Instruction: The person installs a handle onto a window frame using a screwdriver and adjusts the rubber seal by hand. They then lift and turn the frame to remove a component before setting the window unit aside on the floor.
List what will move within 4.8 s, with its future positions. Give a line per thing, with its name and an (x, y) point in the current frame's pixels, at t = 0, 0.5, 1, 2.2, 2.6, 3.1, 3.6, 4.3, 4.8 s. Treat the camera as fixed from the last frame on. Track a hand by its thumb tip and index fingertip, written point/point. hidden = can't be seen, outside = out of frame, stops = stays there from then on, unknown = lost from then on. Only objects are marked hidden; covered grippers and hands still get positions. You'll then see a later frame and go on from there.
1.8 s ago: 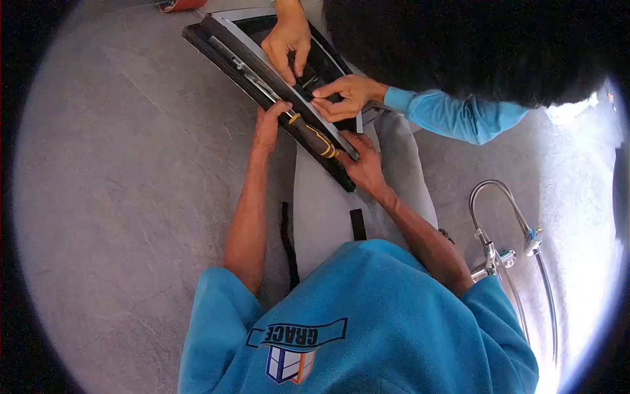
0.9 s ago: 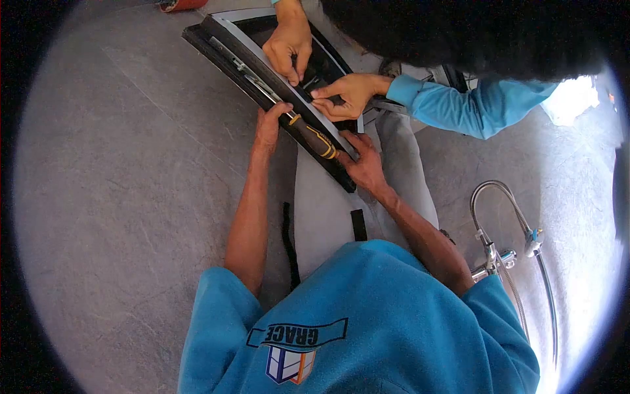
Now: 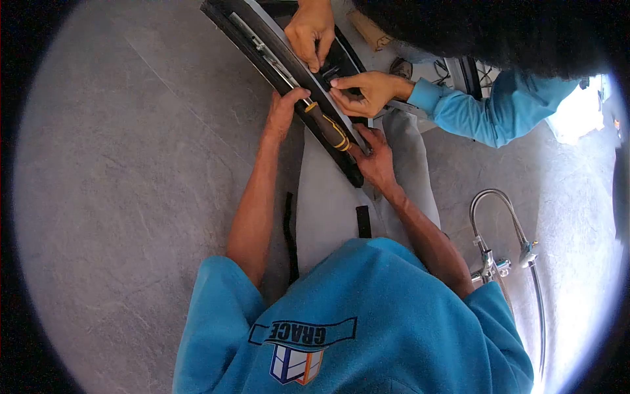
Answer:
right hand: (350, 148)/(357, 127) (350, 148)/(356, 127) (353, 150)/(358, 128) (358, 148)/(358, 141) (354, 149)/(357, 141) (355, 124)/(351, 110) (342, 105)/(334, 91) (360, 145)/(359, 134) (358, 143)/(358, 130)

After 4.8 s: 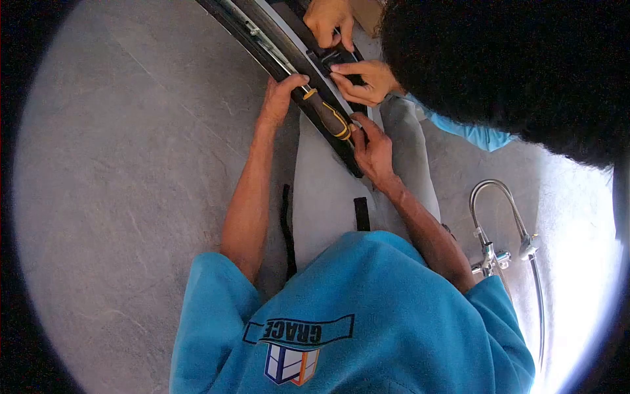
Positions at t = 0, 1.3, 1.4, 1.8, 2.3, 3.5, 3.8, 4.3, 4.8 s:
black-framed window unit: (298, 56) (297, 58) (297, 59) (302, 67) (303, 80) (317, 81) (316, 83) (316, 91) (313, 88)
left hand: (303, 79)/(299, 69) (303, 79)/(302, 70) (302, 78)/(301, 70) (303, 83)/(288, 61) (314, 102)/(277, 73) (347, 154)/(334, 114) (350, 155)/(338, 113) (353, 160)/(341, 120) (356, 153)/(342, 117)
right hand: (355, 129)/(355, 116) (353, 128)/(353, 115) (353, 128)/(354, 115) (365, 141)/(361, 137) (426, 176)/(429, 163) (425, 181)/(429, 168) stops

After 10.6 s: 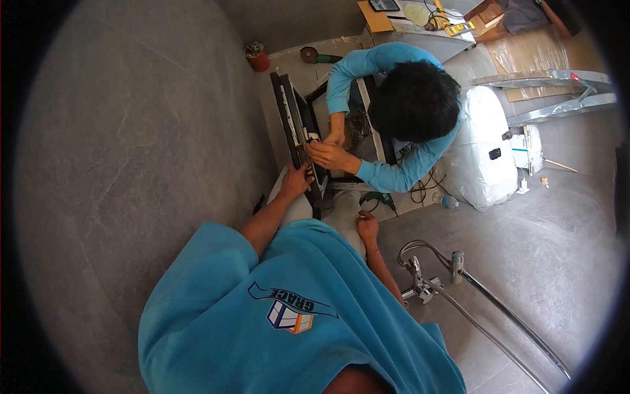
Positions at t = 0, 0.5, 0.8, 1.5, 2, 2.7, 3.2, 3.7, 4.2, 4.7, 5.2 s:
left hand: (312, 179)/(309, 161) (311, 179)/(311, 161) (310, 179)/(311, 161) (312, 178)/(308, 158) (314, 175)/(308, 157) (311, 174)/(307, 156) (311, 175)/(308, 158) (311, 175)/(307, 157) (305, 145)/(296, 131) (305, 137)/(305, 131) (305, 136)/(307, 129)
right hand: (357, 216)/(360, 212) (357, 217)/(360, 212) (357, 216)/(359, 212) (357, 217)/(360, 212) (357, 216)/(360, 212) (356, 216)/(360, 211) (357, 217)/(359, 213) (357, 216)/(360, 213) (349, 159)/(352, 155) (313, 126)/(313, 125) (309, 128)/(310, 127)

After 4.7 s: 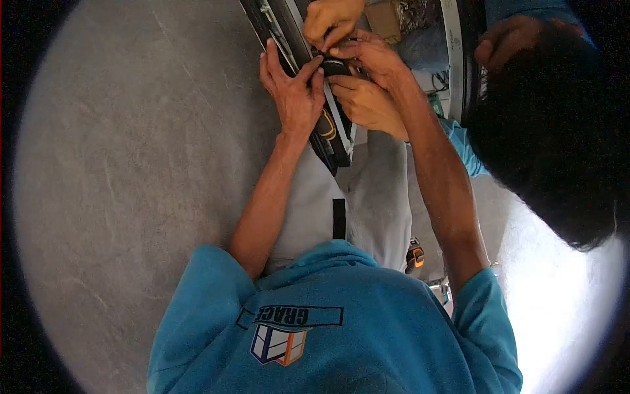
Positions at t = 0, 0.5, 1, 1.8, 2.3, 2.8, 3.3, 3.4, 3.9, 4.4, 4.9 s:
small black plastic cap: hidden hidden (328, 45) (330, 49) (324, 40) (320, 53) (307, 59) (308, 61) (308, 59) (310, 61) (314, 62)
left hand: (320, 73)/(318, 61) (320, 71)/(323, 57) (330, 73)/(331, 57) (327, 61)/(323, 47) (324, 46)/(323, 31) (319, 58)/(311, 57) (309, 63)/(297, 60) (306, 64)/(295, 62) (308, 63)/(299, 62) (311, 65)/(302, 65) (315, 66)/(306, 67)
right hand: (335, 48)/(336, 43) (328, 52)/(329, 46) (337, 45)/(332, 40) (338, 50)/(334, 41) (340, 40)/(332, 26) (333, 55)/(332, 41) (332, 110)/(338, 84) (345, 104)/(350, 86) (359, 97)/(355, 87) (357, 103)/(354, 90) (354, 56)/(345, 47)

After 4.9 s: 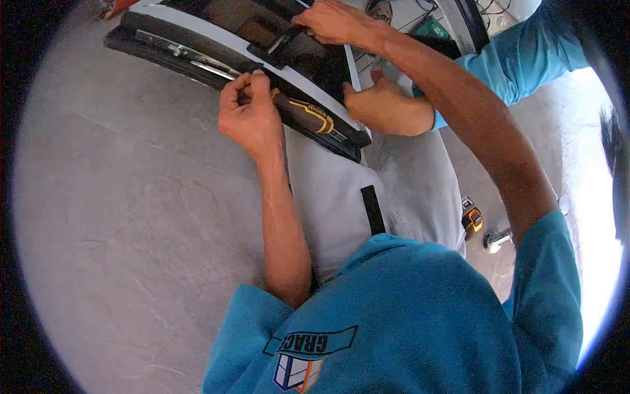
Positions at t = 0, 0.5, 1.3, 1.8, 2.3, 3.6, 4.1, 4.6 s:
black-framed window unit: (266, 54) (266, 54) (266, 54) (266, 54) (266, 54) (266, 54) (266, 54) (247, 60)
small black plastic cap: (256, 68) (253, 72) (255, 73) (255, 74) (271, 73) (278, 75) (307, 80) (292, 60)
left hand: (258, 73)/(253, 77) (254, 76)/(249, 83) (258, 78)/(255, 84) (255, 77)/(253, 84) (272, 78)/(267, 81) (275, 81)/(267, 84) (304, 86)/(301, 82) (257, 78)/(191, 73)
right hand: (309, 26)/(293, 22) (323, 25)/(295, 12) (323, 92)/(289, 60) (334, 89)/(288, 60) (325, 89)/(289, 62) (316, 77)/(312, 64) (312, 69)/(306, 81) (298, 57)/(290, 59)

